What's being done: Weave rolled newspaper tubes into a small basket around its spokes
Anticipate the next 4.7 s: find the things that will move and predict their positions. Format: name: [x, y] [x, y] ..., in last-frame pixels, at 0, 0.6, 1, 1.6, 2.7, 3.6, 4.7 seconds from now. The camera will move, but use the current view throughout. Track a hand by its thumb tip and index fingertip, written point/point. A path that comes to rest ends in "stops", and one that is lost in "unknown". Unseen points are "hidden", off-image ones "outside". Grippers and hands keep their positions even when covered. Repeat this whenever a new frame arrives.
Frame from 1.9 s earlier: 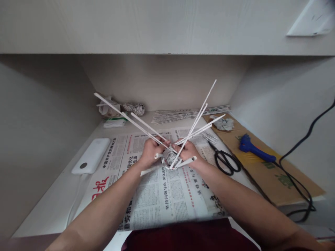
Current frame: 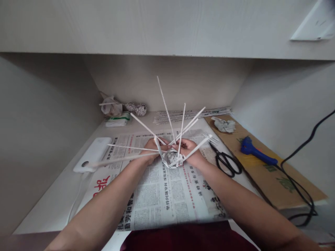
right hand: [171, 147]/[173, 146] [175, 144]/[178, 144] [179, 139]/[184, 144] [181, 138]/[185, 143] [176, 144]/[177, 142] [176, 144]/[175, 142] [173, 144]/[174, 144]

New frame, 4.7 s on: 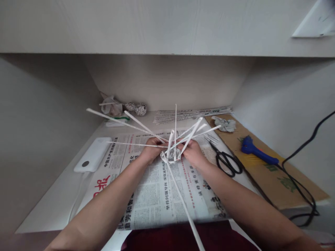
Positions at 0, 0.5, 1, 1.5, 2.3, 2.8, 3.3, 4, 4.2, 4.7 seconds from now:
left hand: [174, 146]/[172, 143] [174, 144]/[170, 145] [176, 148]/[171, 147] [170, 145]/[167, 146] [169, 147]/[167, 147] [171, 147]/[168, 147] [173, 146]/[169, 145] [172, 140]/[169, 139] [172, 142]/[170, 140] [173, 143]/[171, 145]

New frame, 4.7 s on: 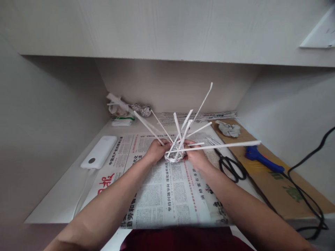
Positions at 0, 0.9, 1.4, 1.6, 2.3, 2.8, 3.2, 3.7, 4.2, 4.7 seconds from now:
woven newspaper basket with spokes: [175, 153] [174, 156] [174, 157] [176, 155] [176, 160] stops
left hand: [177, 145]/[175, 147] [176, 146]/[173, 146] [176, 147]/[174, 147] [176, 143]/[175, 143] [178, 155]/[177, 151] [178, 148]/[175, 145] [176, 147]/[174, 145] [178, 150]/[176, 145] [179, 149]/[176, 146] [180, 148]/[177, 147]

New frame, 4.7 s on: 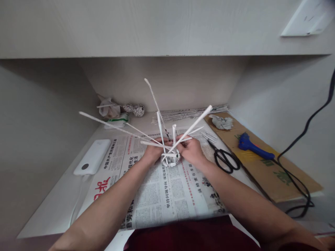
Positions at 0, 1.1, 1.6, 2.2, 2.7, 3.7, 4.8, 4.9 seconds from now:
woven newspaper basket with spokes: [171, 157] [172, 155] [172, 153] [173, 155] [172, 151] [170, 152] [168, 151] [168, 151]
right hand: [176, 144]/[173, 141] [175, 140]/[178, 139] [179, 135]/[183, 139] [179, 135]/[183, 139] [182, 133]/[186, 138] [178, 142]/[176, 138] [175, 139]/[177, 138] [173, 141]/[175, 139]

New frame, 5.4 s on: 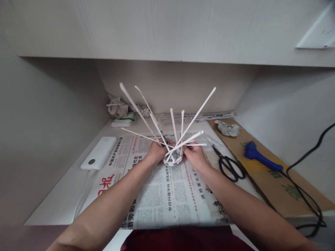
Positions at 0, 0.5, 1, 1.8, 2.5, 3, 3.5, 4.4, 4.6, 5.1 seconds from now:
right hand: [179, 144]/[180, 143] [174, 149]/[177, 148] [179, 143]/[179, 144] [177, 147]/[176, 148] [179, 147]/[179, 147] [180, 146]/[182, 144] [185, 141]/[186, 143] [183, 141]/[184, 145] [181, 144]/[183, 145] [180, 144]/[181, 145]

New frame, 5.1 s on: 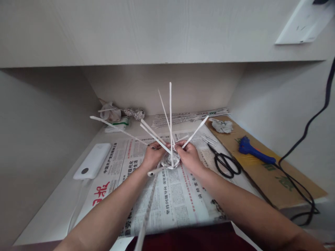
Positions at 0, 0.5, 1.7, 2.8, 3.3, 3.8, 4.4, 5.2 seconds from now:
woven newspaper basket with spokes: [171, 158] [171, 158] [167, 156] [151, 144] [152, 147] [154, 148] [162, 155] [164, 158]
blue hot glue gun: [252, 150] [252, 150] [252, 150] [252, 150] [252, 150] [235, 155] [203, 165] [189, 165]
left hand: [172, 145]/[169, 146] [171, 144]/[171, 146] [170, 144]/[170, 144] [152, 134]/[150, 133] [154, 138]/[154, 136] [155, 138]/[158, 138] [165, 142]/[167, 143] [169, 144]/[171, 145]
right hand: [175, 145]/[176, 146] [174, 146]/[175, 146] [174, 145]/[176, 139] [172, 149]/[169, 151] [201, 142]/[200, 140] unknown

